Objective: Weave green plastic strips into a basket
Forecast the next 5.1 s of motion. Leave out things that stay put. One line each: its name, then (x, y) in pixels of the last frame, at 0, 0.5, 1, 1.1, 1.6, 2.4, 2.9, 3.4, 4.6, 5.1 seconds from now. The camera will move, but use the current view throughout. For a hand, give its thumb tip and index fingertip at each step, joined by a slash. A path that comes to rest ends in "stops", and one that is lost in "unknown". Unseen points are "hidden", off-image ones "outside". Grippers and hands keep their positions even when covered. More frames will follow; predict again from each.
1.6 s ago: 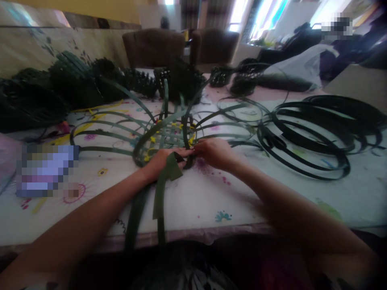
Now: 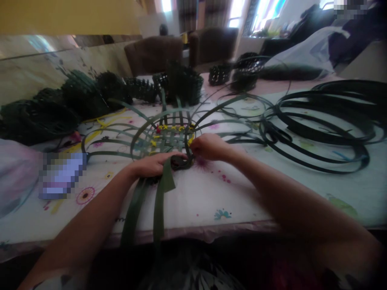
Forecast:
left hand: (175, 173)/(187, 159) (191, 157)/(190, 157) stops
right hand: (197, 150)/(196, 154) (196, 151)/(195, 154) (197, 151)/(196, 154) (199, 150)/(198, 154) (205, 141)/(204, 146) (206, 138)/(196, 135) (219, 140)/(223, 146) (207, 131)/(212, 140) (218, 146)/(214, 147) (217, 145)/(200, 146)

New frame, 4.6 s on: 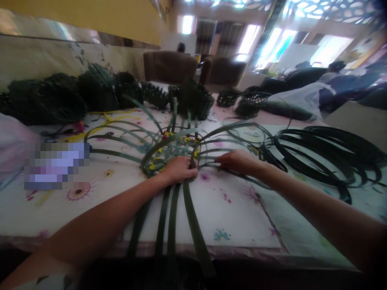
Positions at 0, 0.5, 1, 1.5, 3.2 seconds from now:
left hand: (196, 171)/(196, 172) (197, 172)/(196, 173) (196, 172)/(195, 173) (203, 167)/(200, 163) (202, 165)/(201, 166)
right hand: (222, 164)/(218, 164) (222, 162)/(205, 160) (203, 164)/(201, 168) (204, 165)/(202, 165) (202, 166)/(198, 168)

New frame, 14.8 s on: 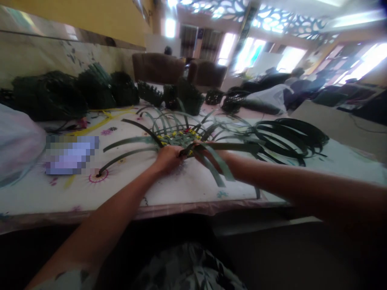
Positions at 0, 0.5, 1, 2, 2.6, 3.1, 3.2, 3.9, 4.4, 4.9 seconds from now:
partly woven green strip basket with yellow ties: (180, 141) (177, 142) (179, 140) (182, 138) (183, 137) (185, 138) (187, 137) (186, 141) stops
left hand: (184, 155)/(182, 157) (184, 156)/(183, 158) (183, 157)/(183, 159) (181, 157)/(181, 162) (183, 156)/(179, 161) (183, 157)/(180, 161) (183, 156)/(181, 161) (186, 159)/(190, 159) stops

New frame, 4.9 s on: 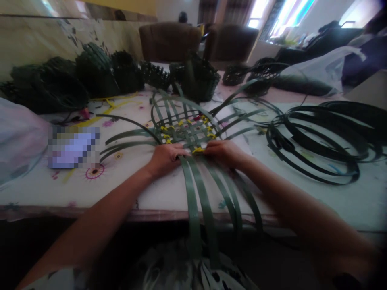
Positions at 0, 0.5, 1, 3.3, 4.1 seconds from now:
left hand: (187, 158)/(190, 158) (186, 158)/(189, 159) (176, 157)/(179, 156) (190, 156)/(196, 160) (195, 156)/(195, 159)
right hand: (208, 153)/(206, 158) (205, 154)/(200, 156) (206, 156)/(204, 159) (211, 156)/(204, 157) (215, 154)/(213, 156)

